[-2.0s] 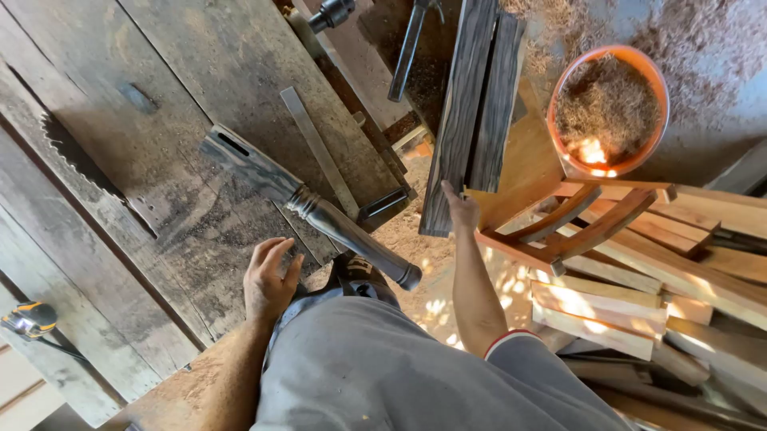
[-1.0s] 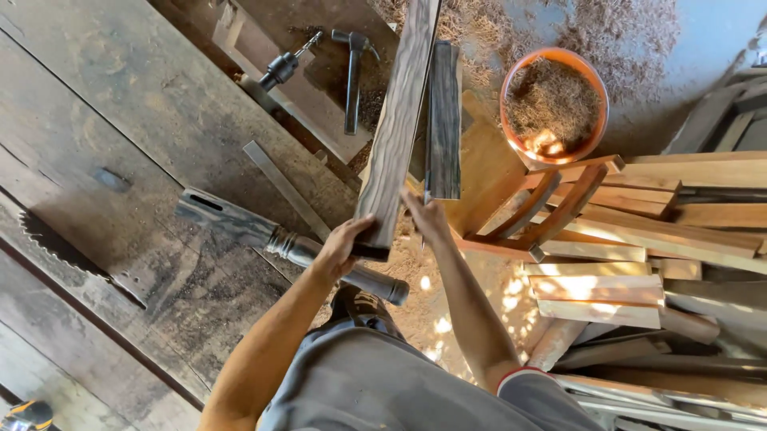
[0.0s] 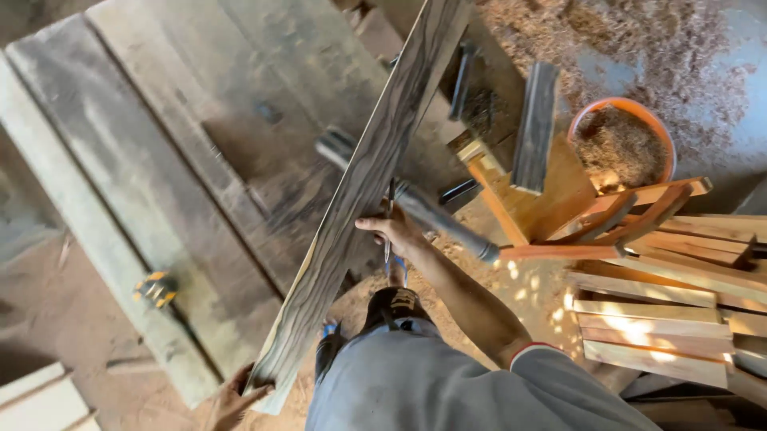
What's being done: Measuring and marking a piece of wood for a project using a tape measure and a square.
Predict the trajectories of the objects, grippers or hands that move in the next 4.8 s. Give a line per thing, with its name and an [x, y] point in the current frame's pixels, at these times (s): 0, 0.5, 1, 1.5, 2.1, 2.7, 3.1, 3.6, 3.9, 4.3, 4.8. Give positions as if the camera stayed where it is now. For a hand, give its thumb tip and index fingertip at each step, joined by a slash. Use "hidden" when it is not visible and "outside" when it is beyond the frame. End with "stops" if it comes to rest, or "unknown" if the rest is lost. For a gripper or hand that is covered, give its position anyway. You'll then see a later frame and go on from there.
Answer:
long dark wooden plank: [366, 174] [291, 315] [283, 320] [257, 325] [255, 321] [218, 345] [224, 341] [218, 348] [222, 354] [216, 365] [249, 339]
long dark wooden plank: [379, 181] [302, 318] [299, 323] [281, 330] [278, 336] [279, 340] [261, 348] [259, 346] [266, 338] [254, 344] [260, 343]
pen: [389, 215] [315, 342] [304, 317] [299, 335] [302, 340] [303, 347] [279, 348] [277, 345] [289, 336] [273, 347] [331, 303]
left hand: [271, 389]/[263, 364] outside outside outside outside outside outside outside outside outside/[195, 426] [253, 385]/[232, 375]
right hand: [359, 224]/[367, 216] [286, 349]/[294, 342] [280, 335]/[303, 324] [269, 350]/[297, 327] [277, 351]/[298, 323] [282, 362]/[298, 349] [247, 372]/[286, 326] [252, 368]/[286, 330] [256, 355]/[291, 317] [244, 357]/[273, 337] [318, 305]/[325, 309]

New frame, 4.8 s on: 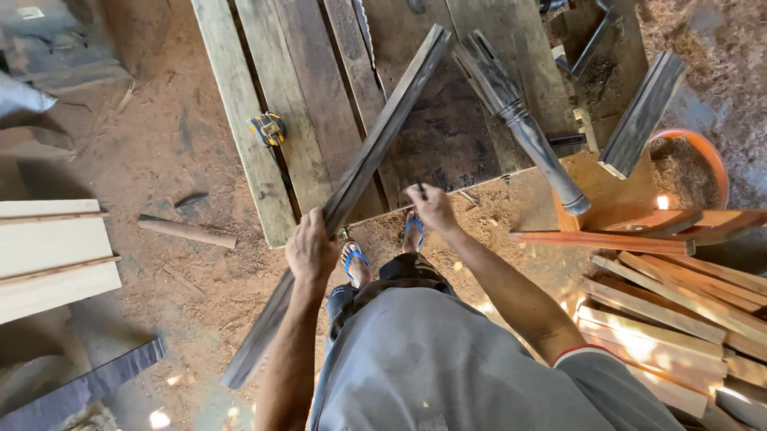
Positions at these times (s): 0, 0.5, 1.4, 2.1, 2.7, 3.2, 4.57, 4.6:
long dark wooden plank: [345, 189] [331, 203] [344, 204] [368, 201] [373, 214] [365, 212] [429, 195] [431, 196]
long dark wooden plank: [354, 198] [338, 210] [352, 211] [373, 207] [376, 222] [367, 220] [433, 203] [434, 204]
metal try square with black handle: [563, 140] [563, 140] [563, 140] [563, 140] [563, 140] [568, 129] [701, 122] [698, 128]
pen: [422, 194] hidden hidden [534, 168] [601, 158] [569, 182] hidden hidden
turned wooden leg: [518, 117] [505, 118] [568, 41] stops
left hand: [333, 234]/[318, 215] [340, 223]/[315, 198] [332, 218]/[329, 206] [358, 210]/[359, 194] [374, 218]/[372, 202] [370, 223]/[364, 199] [440, 201]/[435, 188] [441, 203]/[436, 189]
right hand: [412, 190]/[412, 200] [517, 168]/[552, 148] [506, 97]/[517, 48] [528, 178]/[529, 155] [594, 165]/[603, 144] [574, 185]/[578, 174] [625, 165]/[634, 164] [628, 167]/[636, 162]

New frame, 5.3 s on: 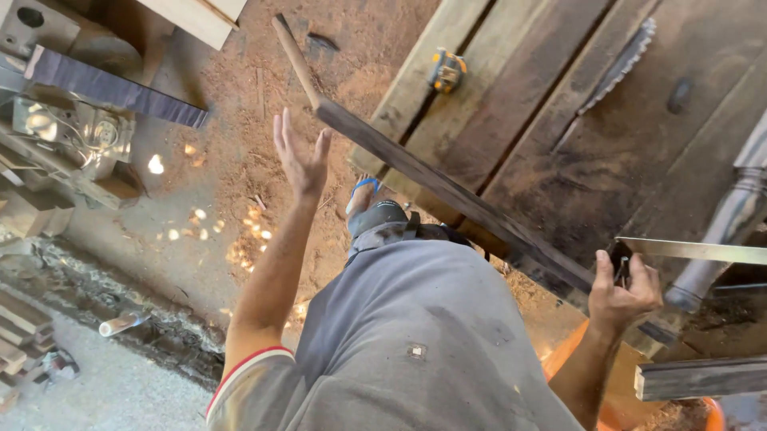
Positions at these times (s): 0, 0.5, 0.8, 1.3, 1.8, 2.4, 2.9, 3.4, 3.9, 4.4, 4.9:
long dark wooden plank: [473, 206] [453, 170] [443, 160] [467, 183] [487, 191] [525, 191] [543, 173] [547, 198] stops
long dark wooden plank: [469, 213] [443, 176] [432, 166] [456, 187] [480, 196] [521, 198] [539, 181] [544, 201] stops
metal try square with black handle: [677, 250] [595, 188] [589, 188] [566, 202] [547, 200] [588, 266] [612, 343] [641, 349] [547, 334] [456, 285] [478, 276]
pen: [624, 273] [566, 242] [562, 241] [530, 253] hidden hidden hidden [550, 318] hidden hidden hidden
left hand: [339, 135]/[296, 104] [361, 101]/[340, 83] [356, 94]/[340, 81] [367, 100]/[354, 86] [366, 107]/[351, 90] [453, 172]/[475, 131] [513, 174]/[532, 147] [539, 338]/[576, 336] outside [177, 429]/outside [144, 393]/[203, 392]
right hand: [602, 255]/[629, 253] [542, 230]/[568, 226] [538, 231]/[562, 233] [514, 241]/[532, 240] [477, 237]/[496, 232] [491, 255]/[511, 254] [525, 310]/[536, 311] [541, 309]/[553, 311] [466, 312]/[480, 311] [437, 297]/[453, 299] [405, 271]/[421, 267]

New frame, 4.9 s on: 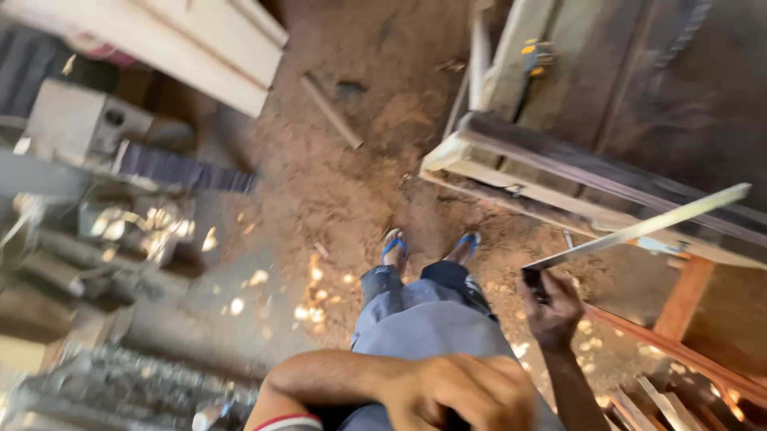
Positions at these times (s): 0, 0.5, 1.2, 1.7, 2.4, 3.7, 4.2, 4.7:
long dark wooden plank: [623, 168] [623, 168] [623, 168] [623, 168] [623, 168] [623, 168] [627, 160] [648, 163]
long dark wooden plank: [620, 180] [620, 180] [620, 180] [620, 180] [620, 180] [620, 180] [628, 170] [648, 173]
metal try square with black handle: [617, 237] [589, 186] [565, 159] [572, 137] [510, 118] [749, 174] outside outside
pen: hidden [534, 261] hidden hidden [581, 210] [720, 266] outside outside
left hand: outside [495, 265]/[493, 252] [532, 202]/[534, 210] [537, 179]/[536, 187] [493, 153]/[496, 163] [689, 166]/[690, 141] [675, 191]/[678, 162] [678, 189]/[686, 162]
right hand: [520, 279]/[533, 269] [526, 258]/[536, 238] [685, 202]/[692, 208] outside [571, 197]/[575, 197] [712, 247]/[704, 238] outside outside

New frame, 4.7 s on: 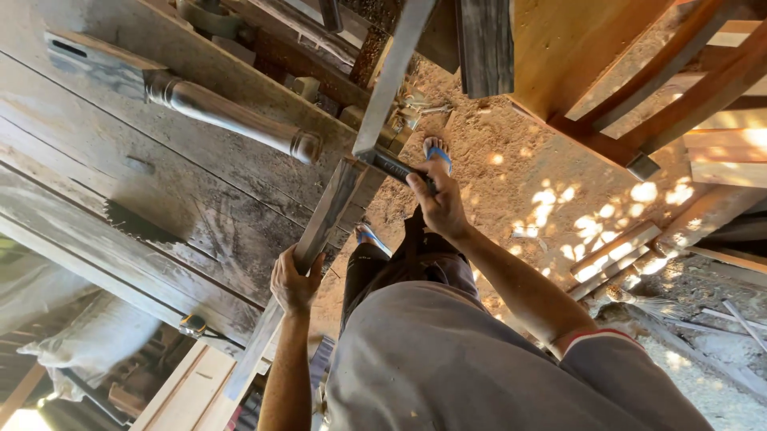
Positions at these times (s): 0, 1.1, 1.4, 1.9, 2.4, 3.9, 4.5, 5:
long dark wooden plank: [292, 273] [273, 297] stops
long dark wooden plank: [300, 278] [279, 302] stops
metal try square with black handle: [383, 98] [313, 136] [233, 182] [251, 202] [296, 166] [308, 123] stops
pen: [430, 188] [391, 185] [329, 201] [351, 223] hidden [425, 98] [374, 120] [372, 121]
left hand: [322, 253]/[296, 246] [339, 259]/[304, 229] [296, 261]/[277, 247] [323, 272]/[299, 259] [344, 255]/[324, 231] [372, 196]/[358, 152] stops
right hand: [413, 178]/[412, 177] [377, 187]/[379, 202] [317, 197]/[314, 207] [331, 224]/[341, 227] [364, 195]/[369, 193] [416, 84]/[416, 99] [365, 124]/[366, 117] [361, 126]/[361, 121]

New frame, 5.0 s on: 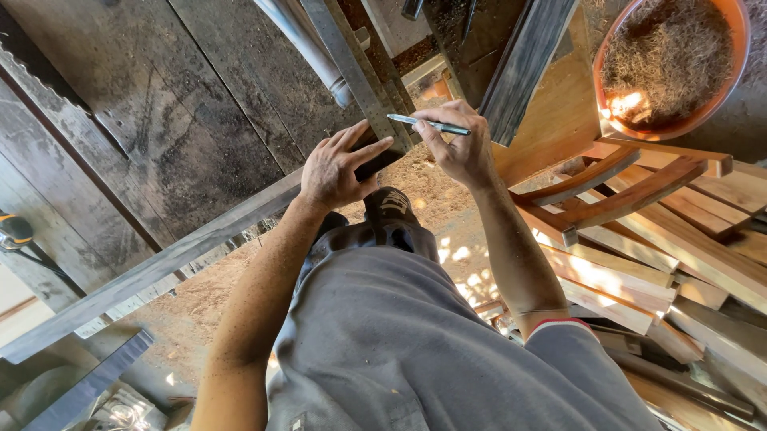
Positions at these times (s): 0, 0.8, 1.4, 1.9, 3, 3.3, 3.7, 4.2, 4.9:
metal try square with black handle: [356, 81] [357, 79] [356, 76] [377, 95] [536, 71] [536, 65] [528, 70] [548, 57] [549, 57]
pen: [429, 123] [440, 128] [454, 131] [464, 169] [645, 22] outside [551, 5] [489, 50] [455, 65]
left hand: [375, 179]/[390, 137] [373, 176]/[389, 139] [372, 173]/[391, 136] [360, 162]/[363, 151] [462, 107]/[482, 107] [463, 104]/[482, 105] stops
right hand: [420, 122]/[417, 116] [432, 128]/[428, 130] [433, 136]/[437, 145] [437, 175]/[431, 171] [611, 22]/[604, 15] outside [526, 9]/[520, 16] [467, 69]/[466, 65] [437, 88]/[443, 83]

